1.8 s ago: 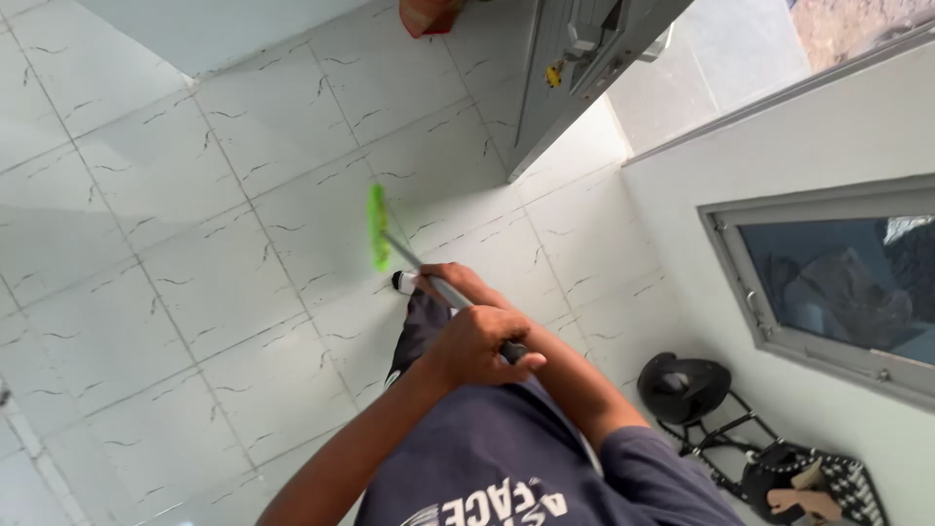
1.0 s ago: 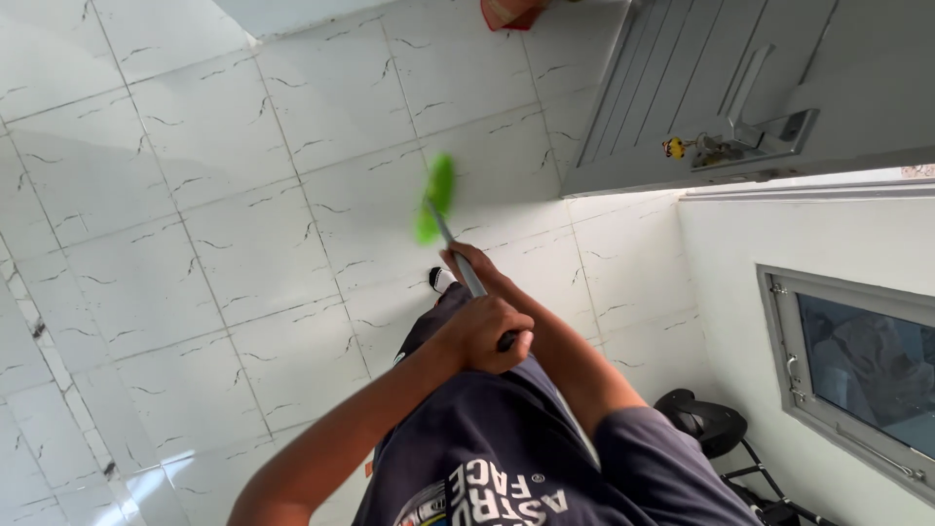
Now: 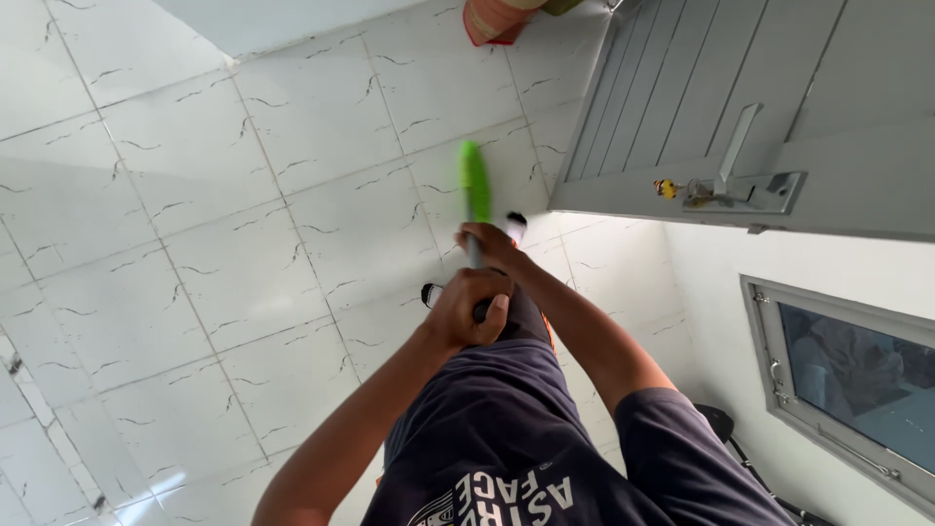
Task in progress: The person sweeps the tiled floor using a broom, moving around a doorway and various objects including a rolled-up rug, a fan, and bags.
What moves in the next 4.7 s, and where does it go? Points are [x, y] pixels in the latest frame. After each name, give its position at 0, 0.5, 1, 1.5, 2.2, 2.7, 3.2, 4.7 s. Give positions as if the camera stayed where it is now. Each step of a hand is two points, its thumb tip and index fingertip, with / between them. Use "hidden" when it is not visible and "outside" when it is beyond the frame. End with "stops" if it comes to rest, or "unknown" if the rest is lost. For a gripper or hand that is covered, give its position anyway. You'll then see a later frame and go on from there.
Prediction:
green broom with grey handle: [473, 226] [489, 98] [592, 14] [536, 60] [427, 212] [410, 260] [393, 251] [492, 140]
left hand: [505, 299]/[492, 306] [556, 139]/[541, 152] [629, 50]/[621, 67] [541, 87]/[539, 113] [468, 323]/[449, 327] [434, 317]/[420, 340] [418, 352]/[390, 369] [526, 180]/[508, 206]
right hand: [458, 239]/[467, 245] [488, 146]/[482, 142] [585, 82]/[580, 73] [519, 127]/[530, 124] [437, 235]/[440, 236] [410, 260]/[419, 261] [396, 252]/[410, 253] [479, 176]/[492, 178]

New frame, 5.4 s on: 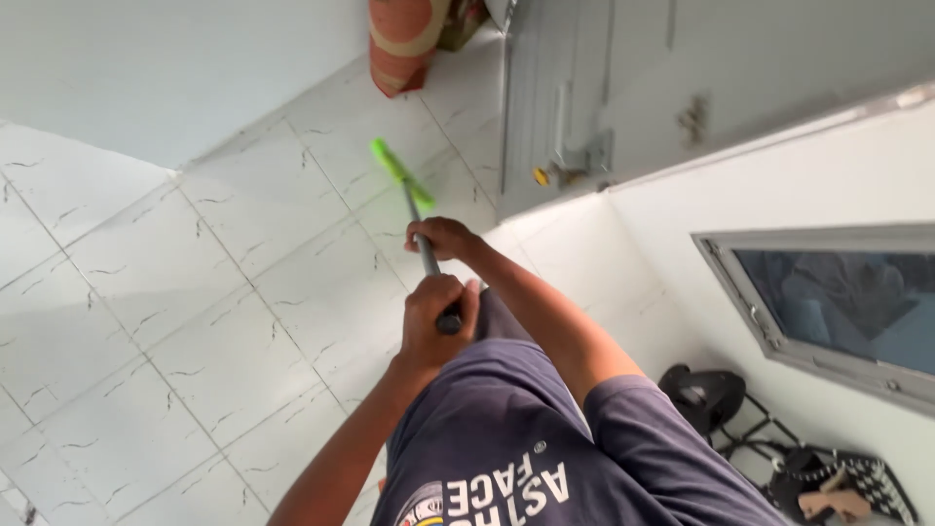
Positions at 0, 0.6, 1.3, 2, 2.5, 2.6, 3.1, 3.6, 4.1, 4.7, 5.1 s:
green broom with grey handle: [416, 224] [530, 308] [563, 337] [390, 301] [374, 309] [341, 307] [313, 224] [303, 191] [385, 98] [347, 111] [244, 80]
left hand: [474, 283]/[456, 305] [607, 378]/[590, 396] [612, 407]/[607, 421] [466, 402]/[457, 390] [405, 355]/[400, 371] [409, 348]/[398, 363] [311, 269]/[327, 291] [418, 129]/[408, 148] [307, 73]/[341, 116] [352, 82]/[358, 100] [167, 40]/[183, 71]
right hand: [406, 249]/[414, 242] [503, 316]/[508, 310] [533, 339]/[541, 335] [407, 299]/[415, 294] [383, 302]/[395, 309] [366, 309]/[378, 310] [350, 247]/[359, 248] [330, 223]/[338, 224] [427, 138]/[422, 133] [372, 155]/[377, 154] [292, 125]/[299, 127]

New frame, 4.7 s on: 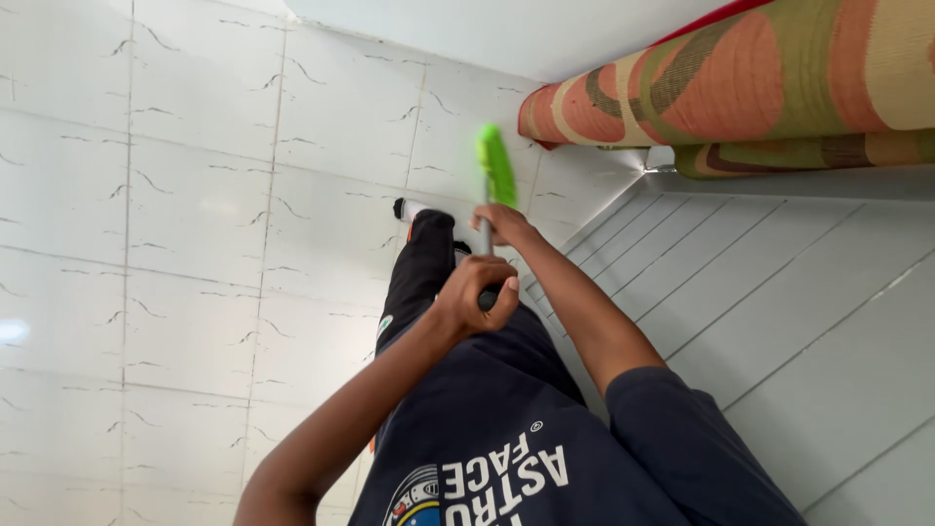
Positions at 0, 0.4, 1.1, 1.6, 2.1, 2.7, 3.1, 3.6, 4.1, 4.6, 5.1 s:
green broom with grey handle: [486, 216] [434, 141] [370, 69] [294, 53] [318, 66] [336, 62] [330, 61] [306, 29] [352, 64] [219, 16] [347, 104]
left hand: [515, 284]/[506, 293] [412, 185]/[400, 194] [315, 56]/[319, 89] [223, 43]/[234, 90] [256, 46]/[268, 79] [258, 19]/[255, 59] [273, 46]/[274, 78] [237, 2]/[220, 46] [302, 31]/[303, 57] outside/[164, 40] [289, 76]/[282, 84]
right hand: [469, 225]/[474, 225] [433, 156]/[437, 158] [385, 117]/[381, 112] [343, 112]/[331, 106] [348, 117]/[351, 115] [374, 118]/[368, 111] [347, 116]/[356, 115] [329, 89]/[341, 91] [375, 107]/[387, 110] [258, 70]/[278, 76] [366, 146]/[377, 136]

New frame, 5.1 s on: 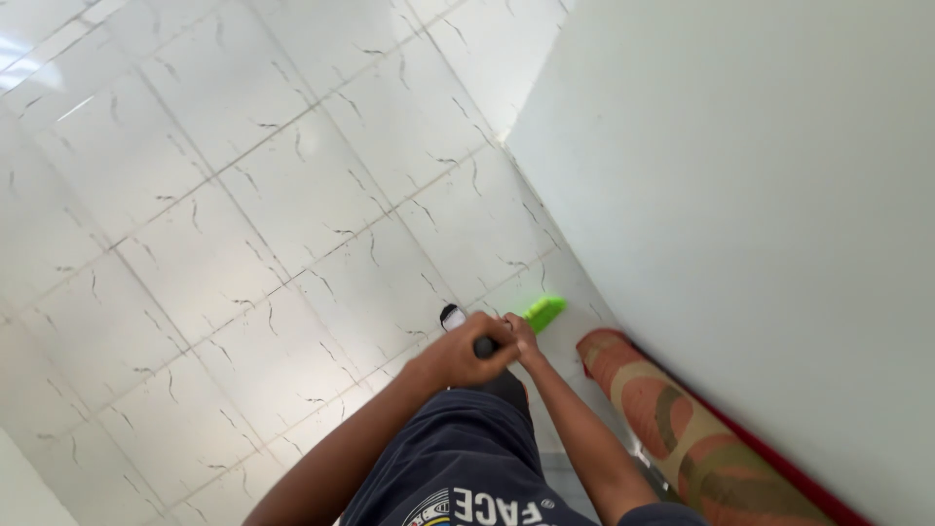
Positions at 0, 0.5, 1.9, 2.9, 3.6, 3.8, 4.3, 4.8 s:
green broom with grey handle: [516, 327] [458, 265] outside outside outside outside outside outside
left hand: [522, 355]/[510, 346] [496, 397]/[469, 411] outside outside outside outside outside outside
right hand: [489, 323]/[501, 320] [452, 254]/[463, 260] [335, 481]/[338, 470] outside outside outside [122, 509]/[117, 506] outside

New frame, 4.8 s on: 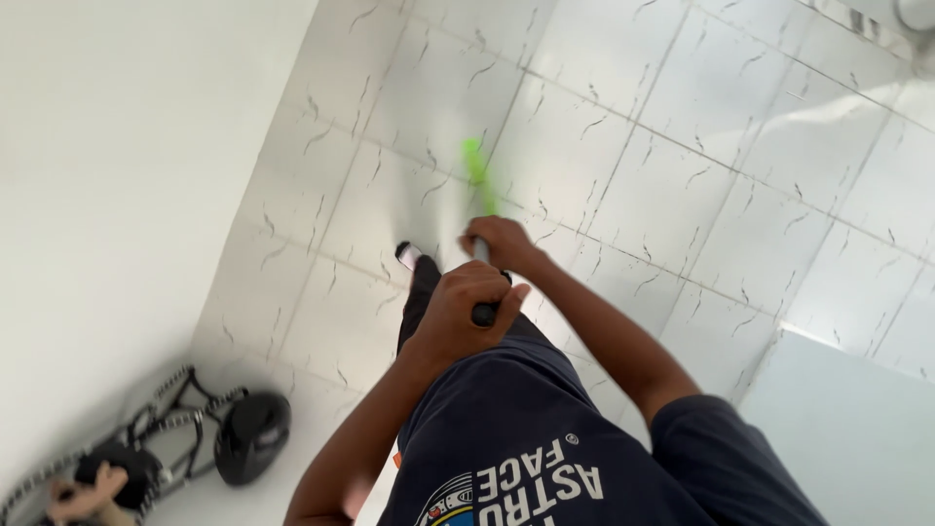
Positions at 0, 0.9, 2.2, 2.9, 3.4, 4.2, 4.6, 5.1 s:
green broom with grey handle: [479, 231] [510, 121] outside outside outside outside outside outside
left hand: [526, 289]/[498, 310] [467, 146]/[442, 156] outside outside outside outside outside outside
right hand: [462, 241]/[472, 243] [488, 152]/[497, 165] outside/[554, 2] outside/[585, 0] outside outside outside outside

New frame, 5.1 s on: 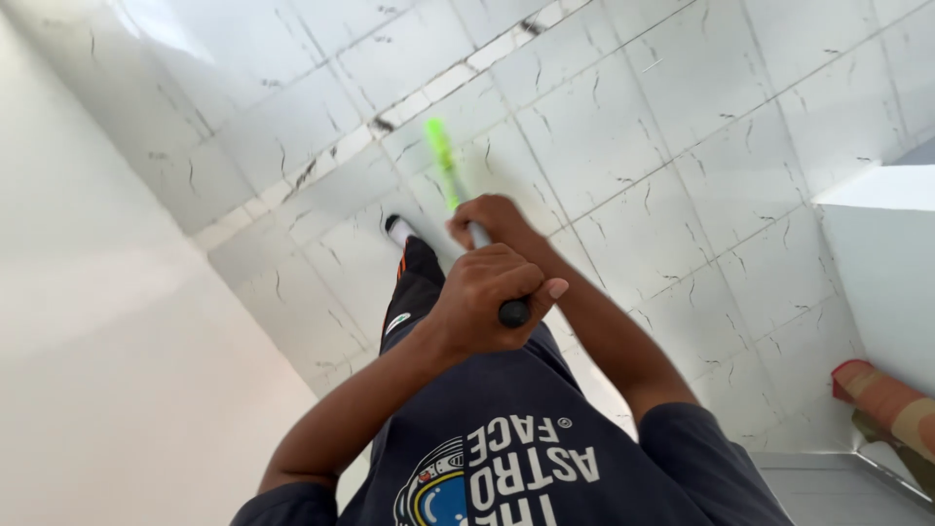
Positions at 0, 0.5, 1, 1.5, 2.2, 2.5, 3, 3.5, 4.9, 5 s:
green broom with grey handle: [466, 212] [488, 165] [446, 100] [436, 44] outside outside outside outside outside outside
left hand: [559, 287]/[529, 299] [467, 215]/[452, 224] [448, 150]/[415, 176] [511, 50]/[487, 62] outside outside outside outside outside outside
right hand: [450, 225]/[472, 233] [473, 183]/[486, 188] [430, 138]/[450, 151] [426, 99]/[437, 102] [569, 20]/[581, 25] outside/[521, 1] [551, 23]/[559, 34] outside outside outside

